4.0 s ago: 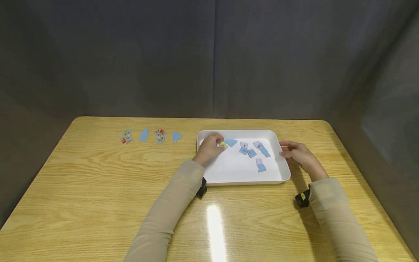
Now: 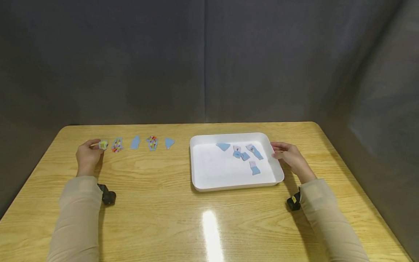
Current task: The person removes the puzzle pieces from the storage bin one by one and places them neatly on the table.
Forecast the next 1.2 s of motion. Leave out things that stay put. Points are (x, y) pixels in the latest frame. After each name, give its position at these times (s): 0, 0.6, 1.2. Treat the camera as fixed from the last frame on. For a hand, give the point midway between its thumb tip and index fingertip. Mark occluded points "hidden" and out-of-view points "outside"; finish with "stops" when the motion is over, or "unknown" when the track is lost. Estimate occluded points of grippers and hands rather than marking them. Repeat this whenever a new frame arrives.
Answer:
left hand: (109, 144) (107, 144) (147, 129)

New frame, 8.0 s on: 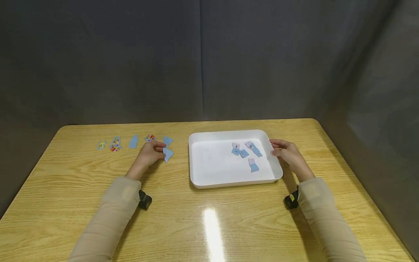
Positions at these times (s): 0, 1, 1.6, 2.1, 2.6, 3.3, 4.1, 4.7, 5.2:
left hand: (169, 149) (168, 151) (189, 137) (223, 143) (231, 144) (236, 145) (236, 151) (233, 144) (233, 142)

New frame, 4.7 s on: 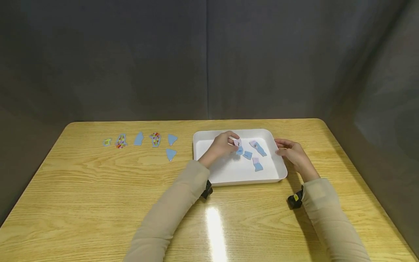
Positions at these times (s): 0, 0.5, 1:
pink and blue puzzle piece with dark mark: (238, 146) (237, 146) (211, 154)
left hand: (238, 143) (238, 140) (213, 148)

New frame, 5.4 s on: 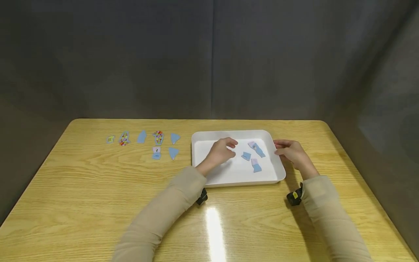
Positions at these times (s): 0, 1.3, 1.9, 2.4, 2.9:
small blue squarish puzzle piece: (246, 156) (247, 156) (249, 154) (239, 144) (210, 137)
left hand: (235, 147) (246, 155) (248, 151) (237, 141) (211, 135)

